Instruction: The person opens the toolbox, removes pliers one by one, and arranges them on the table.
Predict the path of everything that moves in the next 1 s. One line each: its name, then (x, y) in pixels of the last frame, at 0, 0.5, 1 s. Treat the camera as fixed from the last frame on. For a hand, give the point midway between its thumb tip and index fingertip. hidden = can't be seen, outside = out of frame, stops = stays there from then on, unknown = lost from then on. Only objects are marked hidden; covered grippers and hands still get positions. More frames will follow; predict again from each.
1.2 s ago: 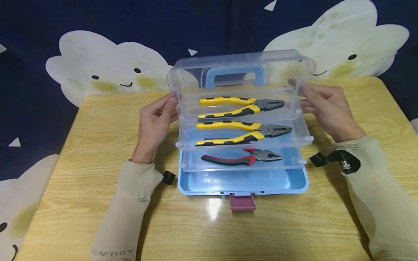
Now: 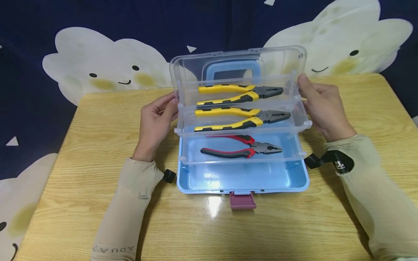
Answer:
left hand: (179, 96) (181, 101) (182, 105)

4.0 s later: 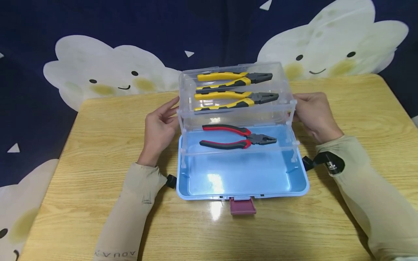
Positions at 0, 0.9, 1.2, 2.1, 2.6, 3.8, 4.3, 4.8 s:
left hand: (184, 106) (187, 113) (187, 113) (187, 113) (187, 113) (176, 115) (187, 129) (190, 131)

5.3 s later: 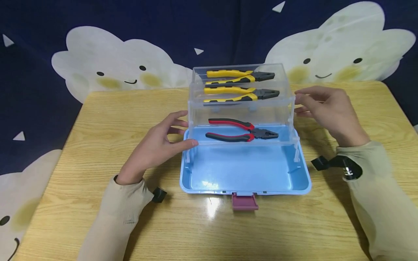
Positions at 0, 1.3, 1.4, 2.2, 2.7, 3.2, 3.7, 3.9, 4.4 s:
right hand: (298, 94) (263, 113) (257, 115) (246, 128) stops

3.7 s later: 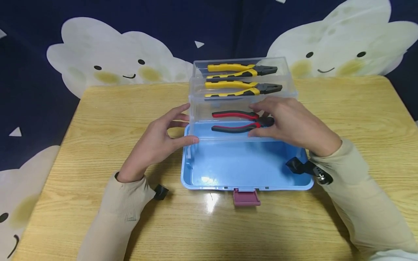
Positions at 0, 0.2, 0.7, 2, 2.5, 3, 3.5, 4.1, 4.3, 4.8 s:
red and black pliers: (248, 123) (247, 122) (247, 122) (251, 121) (251, 121) (252, 121) (252, 120) (252, 114) (256, 110) (274, 103)
right hand: (251, 122) (251, 124) (250, 124) (254, 124) (253, 124) (254, 125) (256, 123) (256, 116) (261, 113) (280, 109)

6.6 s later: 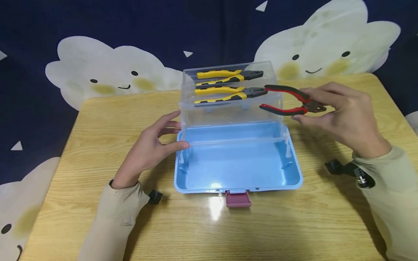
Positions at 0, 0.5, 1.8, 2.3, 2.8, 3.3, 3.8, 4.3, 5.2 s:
red and black pliers: (295, 102) (306, 96) (319, 96) (321, 101) (323, 106) (323, 107) (322, 108) (323, 108) (323, 112)
right hand: (301, 104) (311, 102) (324, 102) (327, 104) (328, 109) (329, 110) (328, 110) (329, 111) (319, 84)

